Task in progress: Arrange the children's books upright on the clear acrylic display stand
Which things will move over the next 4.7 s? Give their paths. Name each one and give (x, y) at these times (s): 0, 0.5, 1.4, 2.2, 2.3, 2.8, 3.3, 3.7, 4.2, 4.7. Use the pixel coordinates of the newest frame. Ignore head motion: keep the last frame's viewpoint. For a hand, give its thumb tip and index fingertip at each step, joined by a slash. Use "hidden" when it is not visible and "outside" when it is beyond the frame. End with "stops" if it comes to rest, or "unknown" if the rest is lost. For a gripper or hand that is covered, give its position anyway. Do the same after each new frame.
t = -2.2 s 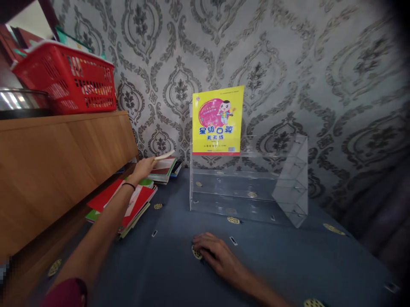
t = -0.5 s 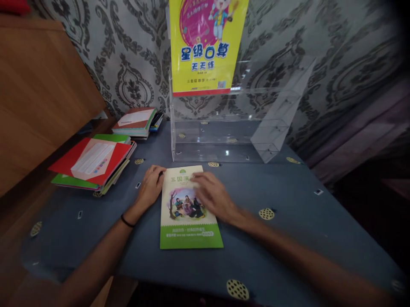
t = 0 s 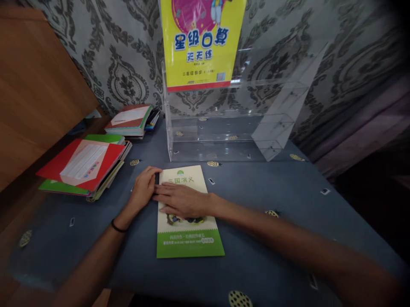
cream and green Three Kingdoms book: (186, 207) (186, 208) (186, 207) (186, 206) (186, 207) (185, 206) (187, 208) (190, 206) (200, 203) (186, 170)
left hand: (154, 175)/(164, 173) (159, 175)/(165, 173) (206, 228)/(219, 217) (167, 197)/(175, 185) (163, 190)/(170, 180) (160, 189)/(164, 179) (161, 186)/(162, 177) (158, 183)/(157, 178) (189, 204)/(186, 199) (172, 180)/(177, 169)
right hand: (160, 212)/(151, 200) (188, 182)/(182, 167) (200, 177)/(191, 167) (198, 180)/(190, 171) (190, 191)/(181, 180) (164, 287)/(147, 260) (175, 275)/(163, 249) (175, 274)/(164, 250) (180, 275)/(168, 254) (223, 187)/(203, 165)

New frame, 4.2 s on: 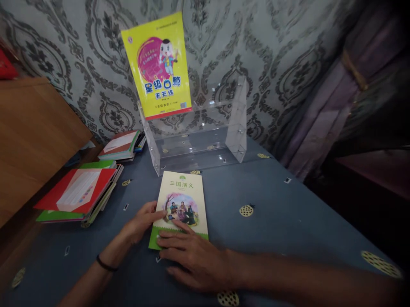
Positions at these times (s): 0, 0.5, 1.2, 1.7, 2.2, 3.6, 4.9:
cream and green Three Kingdoms book: (181, 207) (161, 179) (184, 213) (184, 210) (184, 214) (183, 212) (187, 202)
left hand: (171, 209)/(172, 207) (149, 188)/(155, 180) (162, 233)/(179, 220) (162, 232)/(178, 222) (185, 244)/(184, 219) (149, 205)/(156, 189) (195, 207)/(200, 192)
right hand: (167, 274)/(157, 260) (191, 188)/(179, 174) (188, 200)/(182, 189) (166, 214)/(163, 197) (188, 198)/(185, 183) (175, 207)/(170, 190) (201, 200)/(192, 187)

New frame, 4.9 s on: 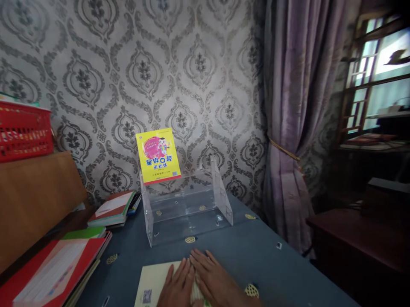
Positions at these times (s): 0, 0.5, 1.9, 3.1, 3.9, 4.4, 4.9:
cream and green Three Kingdoms book: (181, 286) (176, 306) (174, 282) (164, 266) (156, 270) (161, 267) (164, 203)
left hand: (192, 296)/(195, 268) outside/(193, 290) (187, 295)/(181, 293) (130, 238)/(135, 261) (125, 249)/(131, 246) (133, 246)/(135, 247) unknown
right hand: (196, 280)/(185, 261) (197, 289)/(189, 263) (205, 295)/(193, 279) (170, 301)/(165, 293) (170, 290)/(156, 287) (177, 259)/(165, 252) (177, 196)/(175, 199)

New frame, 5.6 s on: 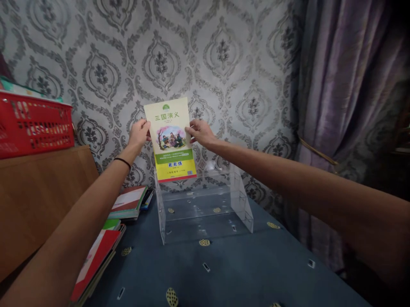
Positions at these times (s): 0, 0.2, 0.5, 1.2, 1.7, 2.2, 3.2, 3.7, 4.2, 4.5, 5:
cream and green Three Kingdoms book: (170, 134) (168, 137) (169, 141) (169, 144) (170, 150) (171, 152) (171, 155) stops
red picture puzzle book: (93, 258) (93, 258) (93, 258) (93, 258) (93, 258) (93, 258) (93, 258) (93, 258) (93, 258) (93, 258) (77, 258)
left hand: (151, 123)/(150, 127) (149, 127)/(149, 131) (150, 130)/(150, 134) (152, 134)/(151, 137) (153, 141)/(153, 144) (153, 142)/(154, 145) (154, 147)/(155, 151) (154, 149)/(152, 151) (150, 156)/(149, 157) (135, 183)/(135, 183) (96, 233)/(95, 230)
right hand: (184, 129)/(187, 130) (181, 132)/(184, 133) (182, 135)/(184, 136) (181, 138)/(184, 139) (181, 144)/(185, 146) (181, 146)/(185, 148) (184, 151)/(186, 154) (187, 153)/(188, 154) (193, 153)/(192, 156) (190, 198)/(190, 200) (177, 273)/(175, 280)

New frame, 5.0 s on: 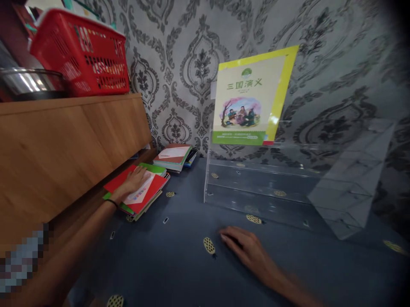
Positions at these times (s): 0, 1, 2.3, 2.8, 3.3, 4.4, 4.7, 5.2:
red picture puzzle book: (137, 187) (167, 237) (206, 238) (215, 255) (220, 280) (215, 274) (214, 282) (210, 305)
left hand: (149, 174)/(148, 172) (183, 232)/(186, 217) (166, 223)/(168, 222) (181, 217)/(179, 209) (183, 232)/(185, 231) (192, 243)/(205, 234) (226, 249)/(236, 237) (229, 249)/(237, 240)
right hand: (222, 235)/(216, 238) (197, 244)/(182, 239) (243, 251)/(235, 257) (249, 252)/(237, 251) (248, 255)/(241, 243) (230, 253)/(230, 230) stops

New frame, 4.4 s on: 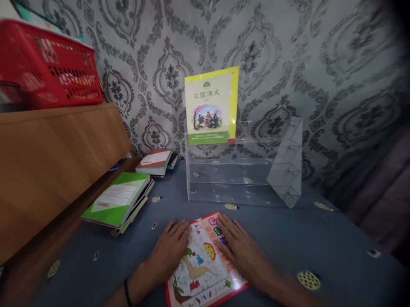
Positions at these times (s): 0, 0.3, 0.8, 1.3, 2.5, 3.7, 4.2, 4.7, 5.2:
red picture puzzle book: (202, 261) (202, 262) (201, 263) (202, 262) (210, 259) (216, 261) (214, 259) (212, 260) (214, 269)
left hand: (182, 241)/(192, 230) (210, 238)/(218, 225) (213, 236)/(219, 228) (212, 232)/(212, 228) (192, 234)/(197, 218) outside outside (202, 247)/(203, 251) (178, 201)/(181, 208)
right hand: (215, 241)/(213, 221) (215, 241)/(211, 221) (215, 240)/(210, 220) (218, 241)/(213, 222) (209, 253)/(196, 232) (229, 228)/(212, 218) (185, 240)/(177, 230) (188, 243)/(177, 229) (184, 239)/(178, 232)

